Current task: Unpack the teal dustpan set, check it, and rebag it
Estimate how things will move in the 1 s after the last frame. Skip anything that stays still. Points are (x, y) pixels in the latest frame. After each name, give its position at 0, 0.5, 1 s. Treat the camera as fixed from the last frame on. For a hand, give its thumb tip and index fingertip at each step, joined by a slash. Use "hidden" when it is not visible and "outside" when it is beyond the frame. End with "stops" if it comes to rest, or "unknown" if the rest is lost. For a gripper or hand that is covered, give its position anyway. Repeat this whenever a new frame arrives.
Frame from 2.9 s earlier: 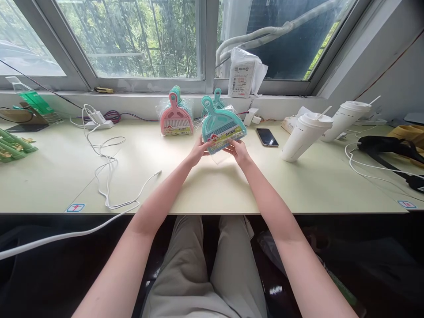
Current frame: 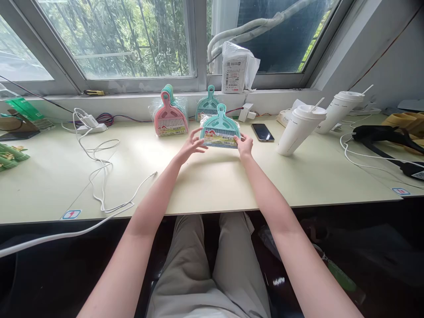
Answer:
left hand: (206, 142)/(205, 131) (203, 140)/(193, 126) (202, 139)/(200, 136)
right hand: (233, 136)/(236, 133) (232, 135)/(234, 132) (223, 135)/(228, 130)

